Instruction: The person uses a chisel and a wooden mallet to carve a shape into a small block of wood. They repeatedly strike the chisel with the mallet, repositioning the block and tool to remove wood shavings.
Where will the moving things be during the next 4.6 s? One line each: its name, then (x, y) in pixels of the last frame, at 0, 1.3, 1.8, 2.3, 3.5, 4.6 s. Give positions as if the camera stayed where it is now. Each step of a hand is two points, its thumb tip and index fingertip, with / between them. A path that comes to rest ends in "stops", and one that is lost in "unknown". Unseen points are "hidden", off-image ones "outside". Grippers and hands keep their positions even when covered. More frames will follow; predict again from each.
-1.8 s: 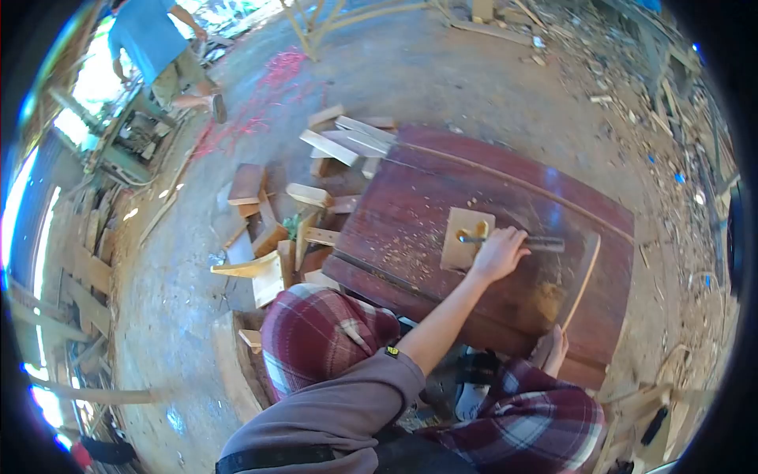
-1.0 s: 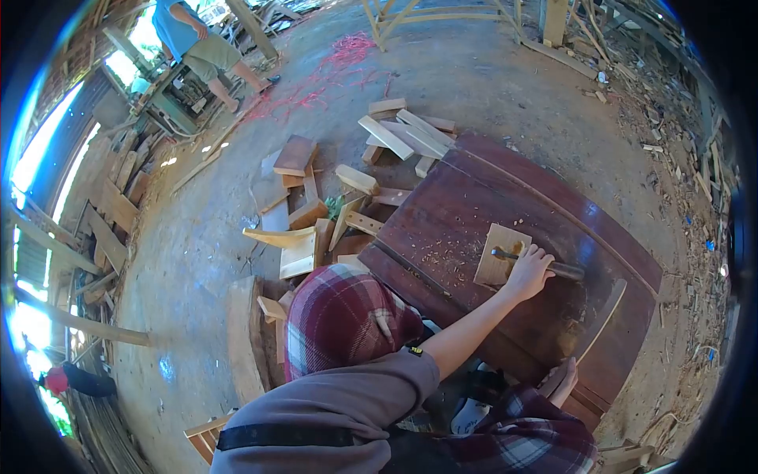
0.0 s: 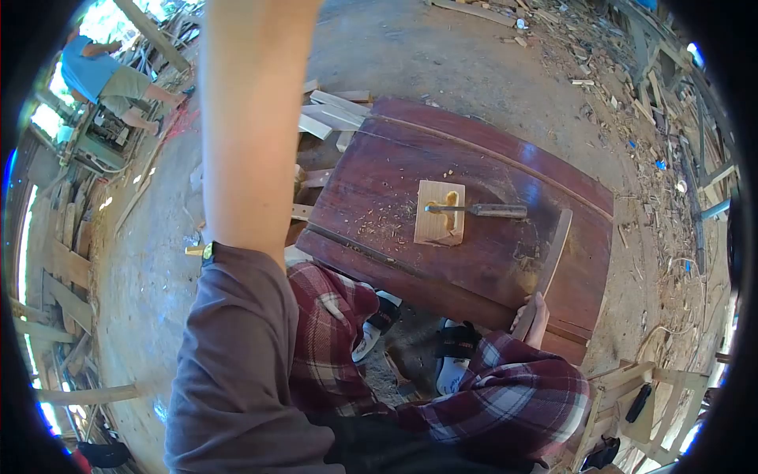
steel chisel with dark handle: (476, 210) (476, 210) (476, 210) (476, 210) (504, 202) (503, 202)
long flat wooden stick mallet: (547, 271) (545, 273) (545, 272) (544, 272) (570, 263) (557, 258)
left hand: outside (229, 68)/(223, 77) (248, 61)/(243, 68) (515, 101)/(516, 111) (518, 211)/(517, 194) (521, 211)/(521, 193)
right hand: (541, 294)/(529, 299) (540, 292)/(527, 300) (538, 291)/(527, 298) (539, 292)/(527, 298) (567, 287)/(548, 284) (547, 288)/(545, 285)

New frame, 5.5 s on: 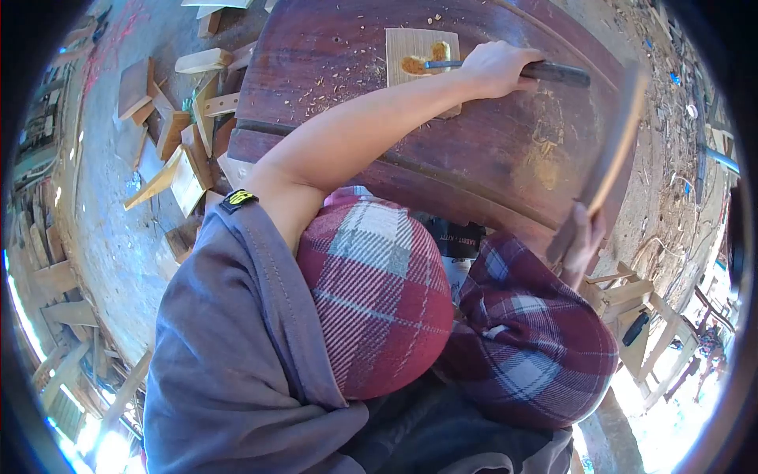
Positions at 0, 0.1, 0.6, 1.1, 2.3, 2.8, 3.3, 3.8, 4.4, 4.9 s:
steel chisel with dark handle: (509, 68) (513, 67) (519, 64) (513, 64) (516, 68) (508, 70) (486, 70) (504, 79) stops
long flat wooden stick mallet: (608, 165) (640, 184) (637, 187) (645, 194) (616, 172) (614, 168) (621, 181) (581, 162) stops
left hand: (535, 86)/(539, 59) (542, 85)/(546, 59) (546, 83)/(547, 58) (542, 80)/(546, 55) (548, 84)/(549, 58) (536, 85)/(536, 60) (519, 88)/(514, 66) unknown
right hand: (579, 207)/(577, 202) (611, 214)/(607, 202) (611, 221)/(604, 207) (615, 204)/(602, 191) (594, 208)/(584, 197) (587, 207)/(582, 198) (592, 200)/(583, 192) (570, 184)/(559, 189) (567, 184)/(555, 188) (567, 184)/(553, 185)

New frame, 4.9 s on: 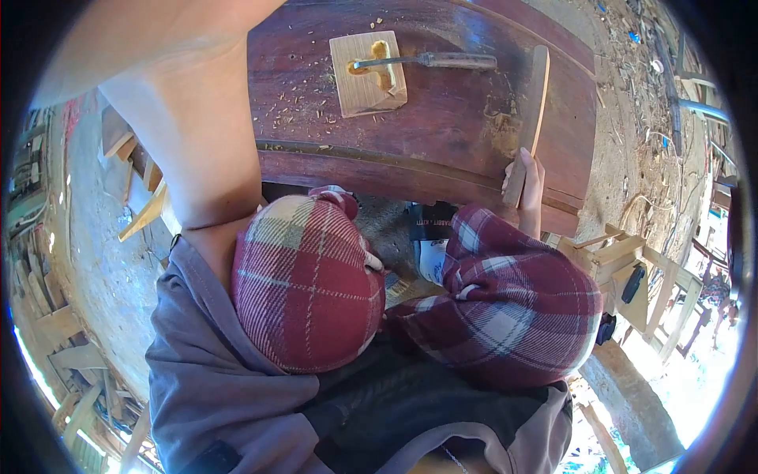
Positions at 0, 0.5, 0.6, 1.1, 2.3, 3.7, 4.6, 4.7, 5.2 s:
steel chisel with dark handle: (424, 60) (424, 60) (424, 60) (424, 60) (471, 66) (452, 57) (440, 33) (438, 32) (444, 43)
long flat wooden stick mallet: (531, 127) (531, 126) (532, 126) (532, 126) (527, 129) (526, 131) (528, 127) (565, 131) (614, 133)
left hand: (623, 31)/(600, 49) (616, 10)/(600, 41) (615, 8)/(601, 40) outside/(606, 38) (484, 78)/(506, 54) (474, 66)/(491, 40) (451, 46)/(443, 21) (453, 47)/(442, 23) (460, 54)/(452, 33)
right hand: (525, 149)/(513, 153) (525, 149)/(514, 155) (525, 149)/(514, 155) (527, 148)/(513, 153) (527, 149)/(513, 154) (528, 152)/(512, 155) (532, 154)/(518, 156) (555, 164)/(541, 155) (560, 172)/(556, 156)

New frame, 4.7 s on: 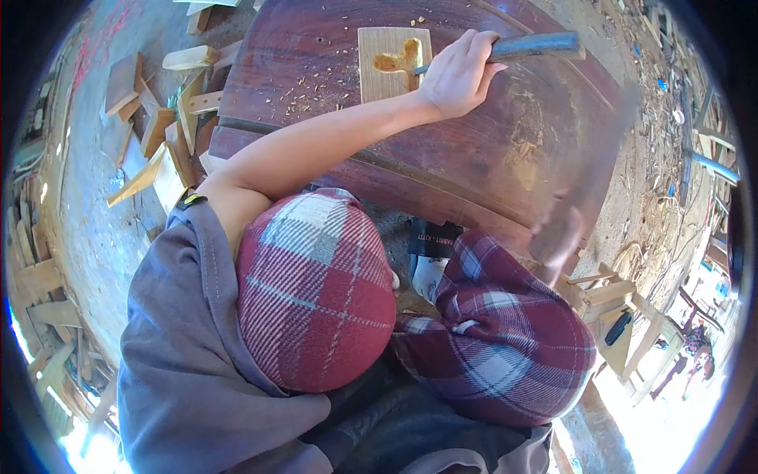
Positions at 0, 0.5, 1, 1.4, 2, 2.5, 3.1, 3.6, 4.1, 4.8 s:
steel chisel with dark handle: (495, 51) (499, 64) (491, 71) (477, 25) (380, 5) (505, 111) (511, 71) (509, 72) (505, 71) (499, 69)
long flat wooden stick mallet: (591, 178) (642, 197) (578, 155) (588, 163) (477, 183) (527, 196) (561, 188) (627, 214) (613, 192) (609, 186)
left hand: (501, 67)/(496, 40) (506, 77)/(504, 52) (502, 84)/(501, 62) outside outside (513, 127)/(523, 96) (524, 84)/(533, 62) (523, 87)/(530, 64) (520, 85)/(527, 63) (517, 83)/(522, 62)
right hand: (574, 209)/(561, 196) (582, 223)/(580, 205) (545, 205)/(551, 195) (568, 244)/(552, 212) (520, 249)/(491, 228) (548, 231)/(536, 214) (573, 239)/(550, 228) (600, 253)/(585, 226) (577, 213)/(569, 210) (582, 207)/(577, 202)

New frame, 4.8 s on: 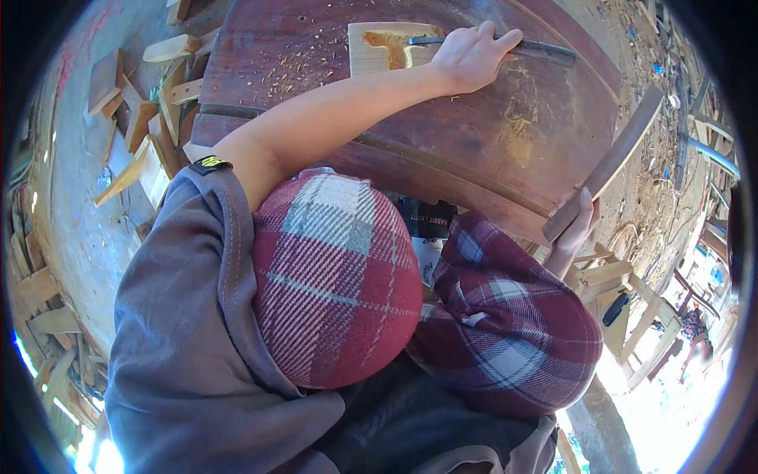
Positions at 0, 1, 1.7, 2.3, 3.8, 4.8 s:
steel chisel with dark handle: (493, 44) (479, 39) (488, 40) (493, 48) (491, 46) (479, 36)
long flat wooden stick mallet: (609, 166) (544, 131) (599, 155) (616, 159) (583, 145) (557, 134)
left hand: (512, 58)/(517, 37) (506, 56)/(511, 37) (511, 55)/(526, 33) (514, 63)/(532, 42) (510, 61)/(531, 43) (505, 46)/(514, 26)
right hand: (581, 186)/(576, 180) (522, 173)/(533, 174) (573, 182)/(573, 182) (584, 188)/(585, 183) (556, 175)/(552, 173) (540, 174)/(537, 174)

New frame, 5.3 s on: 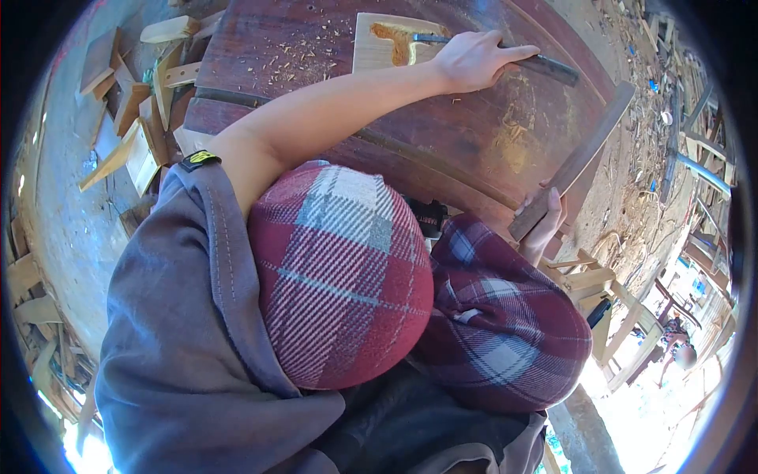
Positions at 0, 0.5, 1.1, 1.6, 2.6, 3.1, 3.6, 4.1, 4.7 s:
long flat wooden stick mallet: (577, 164) (587, 161) (602, 175) (574, 160) (574, 153) (597, 174) (605, 180) (574, 158) (587, 166)
right hand: (557, 188)/(548, 182) (562, 190)/(553, 182) (568, 195)/(563, 190) (548, 186)/(544, 186) (542, 185)/(544, 187) (573, 202)/(572, 200) (575, 198)/(565, 193) (546, 188)/(544, 187) (552, 187)/(547, 188)

